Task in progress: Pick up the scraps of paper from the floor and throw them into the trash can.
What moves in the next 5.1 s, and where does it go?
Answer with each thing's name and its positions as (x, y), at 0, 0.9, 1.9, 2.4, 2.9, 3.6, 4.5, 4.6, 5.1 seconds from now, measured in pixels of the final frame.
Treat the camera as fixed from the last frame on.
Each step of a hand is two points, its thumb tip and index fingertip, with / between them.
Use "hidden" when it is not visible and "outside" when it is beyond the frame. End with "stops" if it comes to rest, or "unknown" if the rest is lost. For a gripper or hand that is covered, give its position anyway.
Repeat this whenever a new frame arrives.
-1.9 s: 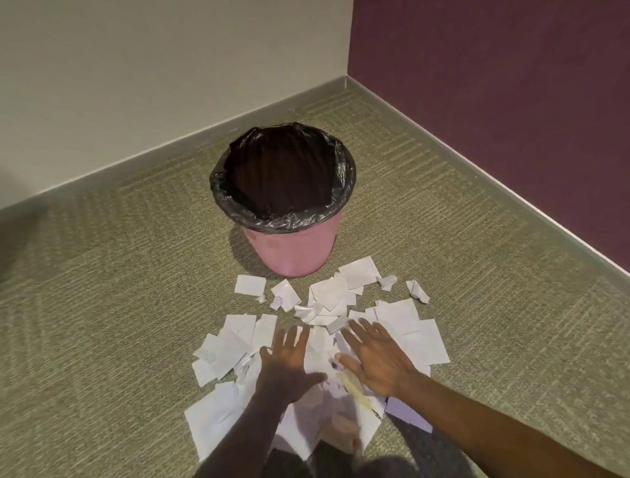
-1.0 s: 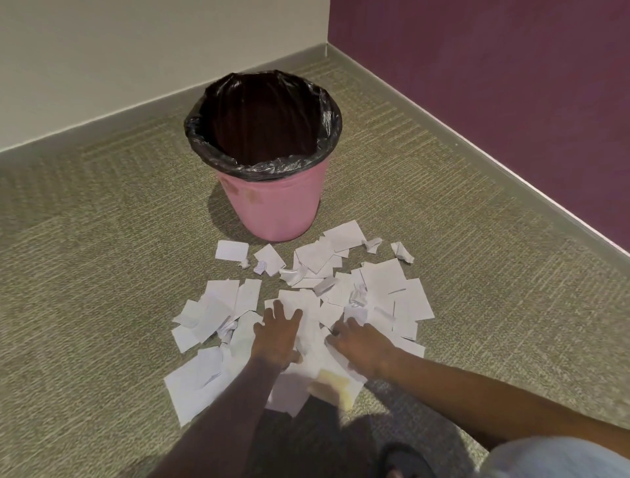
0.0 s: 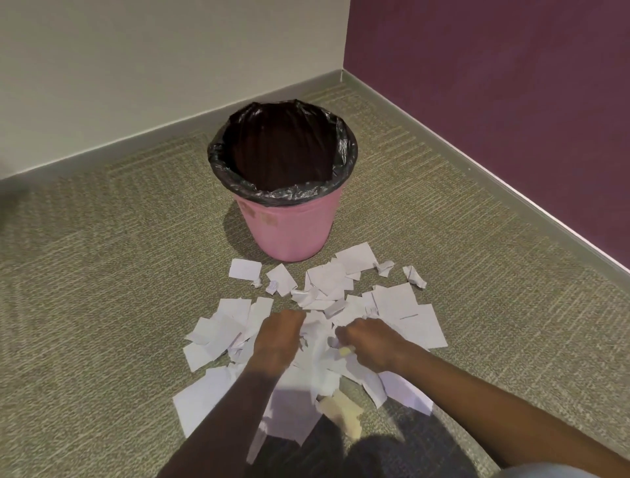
handful of white paper scraps: (303, 340) (247, 141) hidden hidden hidden hidden hidden hidden hidden
handful of white and tan paper scraps: (346, 352) (306, 139) hidden hidden hidden hidden hidden hidden hidden
handful of white paper scraps: hidden (306, 348) (306, 348) (306, 348) (310, 341) (308, 340) (255, 144) (268, 168) hidden
small bunch of white paper scraps: (326, 279) (326, 279) (326, 279) (326, 279) (326, 289) (323, 286) (307, 161) (299, 172) hidden
left hand: (288, 326)/(296, 322) (248, 146)/(234, 139) (290, 302)/(285, 268) (323, 321)/(313, 290) (307, 368)/(317, 316) (306, 333)/(308, 321) (256, 142)/(243, 137) (265, 141)/(253, 141) (182, 196)/(191, 208)
right hand: (363, 344)/(348, 341) (322, 146)/(326, 134) (328, 298)/(325, 267) (342, 307)/(316, 269) (337, 300)/(324, 280) (340, 283)/(330, 281) (308, 171)/(307, 172) (309, 168)/(308, 170) (339, 242)/(341, 246)

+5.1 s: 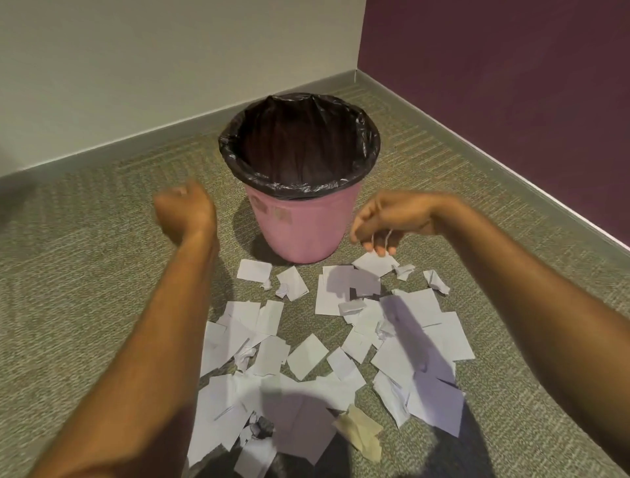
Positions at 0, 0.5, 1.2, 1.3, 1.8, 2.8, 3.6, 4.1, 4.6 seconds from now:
bunch of small white paper scraps: (273, 277) (280, 278) (292, 292) (295, 295) (294, 292) (303, 128) hidden hidden hidden
bunch of white paper squares: (338, 289) (332, 293) (339, 304) (340, 305) (332, 288) (334, 143) hidden hidden hidden
left hand: (190, 186)/(199, 200) (297, 299)/(276, 259) (287, 302)/(297, 290) (285, 305)/(296, 294) (289, 295)/(284, 291) (307, 132)/(295, 124) (289, 106)/(274, 90) (317, 225)/(308, 231) (321, 424)/(298, 367)
right hand: (360, 239)/(362, 244) (332, 320)/(319, 267) (349, 316)/(323, 295) (350, 315)/(323, 298) (346, 289)/(326, 291) (335, 127)/(338, 119) (408, 153)/(398, 154) (383, 315)/(385, 287) (379, 363)/(351, 313)

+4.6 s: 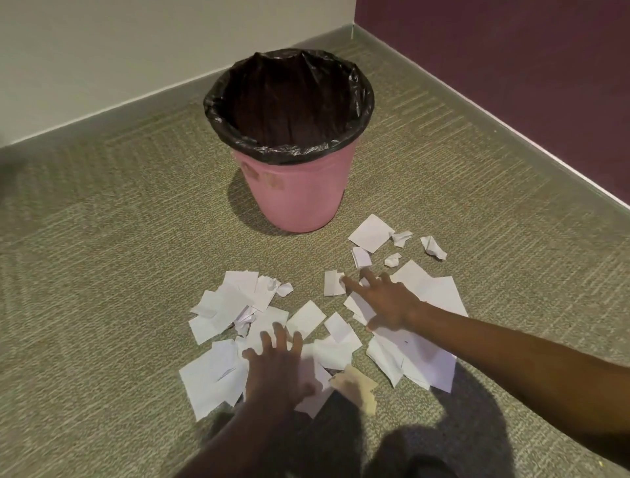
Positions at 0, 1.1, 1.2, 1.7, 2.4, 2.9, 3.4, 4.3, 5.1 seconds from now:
large handful of white paper sheets: (295, 375) (312, 314) (308, 290) (226, 97) (257, 106) hidden hidden hidden hidden
large handful of white paper scraps: (384, 301) (359, 277) (358, 265) (339, 103) (308, 91) hidden hidden hidden hidden
bunch of flat white paper scraps: (233, 298) (233, 298) (233, 298) (233, 298) (233, 298) (233, 298) (233, 298) (239, 291) (244, 275)
left hand: (318, 382)/(296, 331) (290, 305)/(289, 295) (287, 295)/(280, 287) (209, 119)/(200, 110) (266, 53)/(249, 59) (176, 140)/(179, 146) (242, 287)/(214, 273) (272, 309)/(245, 277) (251, 286)/(255, 282)
right hand: (374, 326)/(347, 280) (345, 260)/(342, 252) (340, 249)/(340, 241) (327, 90)/(330, 74) (306, 77)/(307, 55) (324, 88)/(307, 80) (405, 121)/(393, 117) (385, 262)/(383, 253) (420, 263)/(423, 268)

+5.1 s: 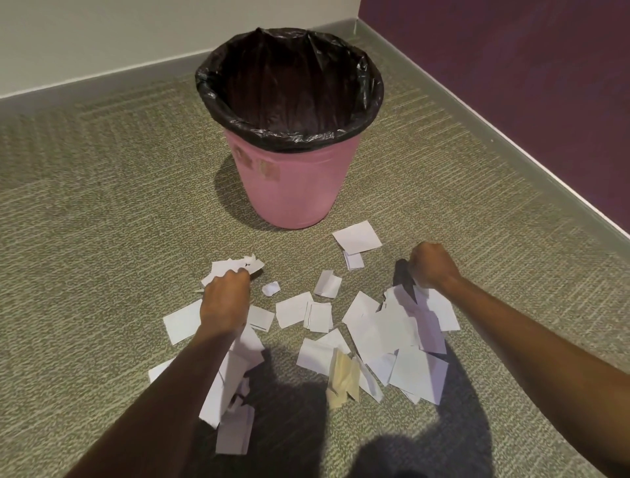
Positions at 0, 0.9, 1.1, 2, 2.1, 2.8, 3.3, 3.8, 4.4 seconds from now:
bunch of flat white paper scraps: (231, 273) outside (329, 48) hidden hidden hidden hidden hidden hidden
crumpled white paper bits: hidden (434, 215) (457, 108) hidden hidden hidden hidden hidden hidden
few small white paper scraps: (292, 309) (292, 309) (292, 309) (292, 309) (292, 309) (293, 310) (297, 302) (248, 0) hidden
folded white paper scraps: (319, 316) (319, 316) (319, 316) (319, 316) (319, 316) (315, 309) (336, 287) (349, 65) hidden
left hand: (235, 284)/(240, 279) (217, 1)/(239, 11) (300, 82)/(312, 69) (246, 247)/(231, 228) (265, 263)/(254, 234) (294, 323)/(293, 287) (286, 305)/(285, 305) (264, 63)/(250, 53) (271, 82)/(266, 91)
right hand: (415, 268)/(417, 274) (416, 225)/(404, 222) (409, 132)/(402, 117) (333, 102)/(314, 101) (326, 149)/(313, 151) (318, 324)/(311, 287) (338, 294)/(329, 276) (327, 86)/(335, 78) (356, 97)/(347, 104)

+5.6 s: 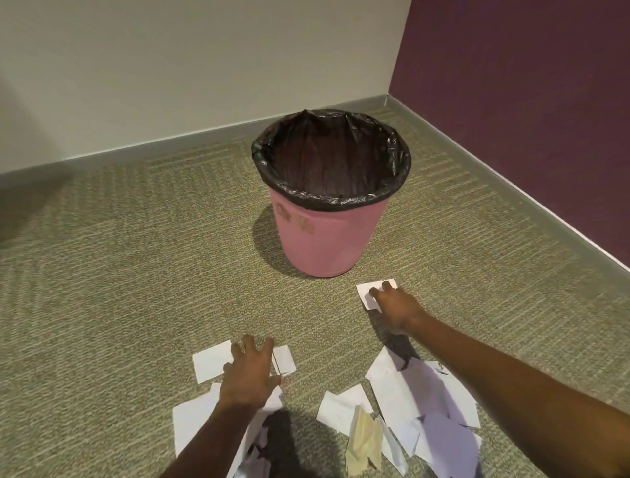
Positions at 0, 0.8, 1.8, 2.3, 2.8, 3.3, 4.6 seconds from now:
white paper square with small scrap: (375, 293) (345, 287) (343, 152) (353, 159) hidden hidden hidden
small folded and crumpled paper scraps: (283, 360) (297, 354) (313, 367) (316, 371) (316, 380) (251, 160) hidden
left hand: (280, 374)/(269, 341) (297, 355)/(279, 336) (312, 375)/(300, 348) (286, 393)/(321, 374) (311, 390)/(312, 388) (257, 186)/(257, 181) (279, 453)/(257, 396)
right hand: (383, 313)/(375, 293) (348, 284)/(351, 280) (354, 150)/(360, 163) (360, 160)/(362, 155) (361, 138)/(360, 146) (350, 288)/(355, 292) (349, 457)/(340, 403)

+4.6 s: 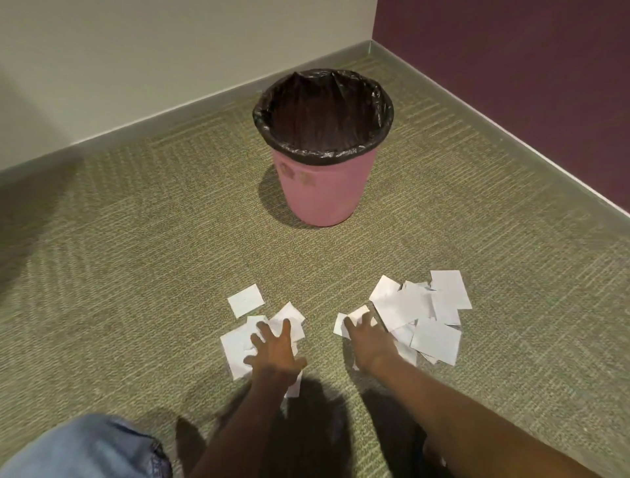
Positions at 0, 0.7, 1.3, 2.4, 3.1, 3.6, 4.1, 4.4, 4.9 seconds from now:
bunch of white paper pieces: (271, 350) (275, 340) (279, 333) (295, 314) (297, 106) (325, 139) hidden hidden hidden
crumpled yellow paper: hidden hidden (356, 314) (348, 324) (338, 106) hidden hidden hidden hidden
left hand: (308, 356)/(285, 320) (289, 360)/(286, 355) (284, 350)/(287, 339) (283, 300)/(287, 303) (276, 104)/(277, 95) (299, 111)/(294, 109) (281, 97)/(283, 95) (259, 245)/(253, 244) (314, 349)/(310, 329)
right hand: (361, 354)/(351, 320) (352, 320)/(348, 304) (354, 336)/(350, 314) (340, 310)/(342, 295) (339, 98)/(345, 105) (350, 118)/(354, 117) (359, 138)/(352, 139) (333, 255)/(336, 251) (339, 330)/(330, 311)

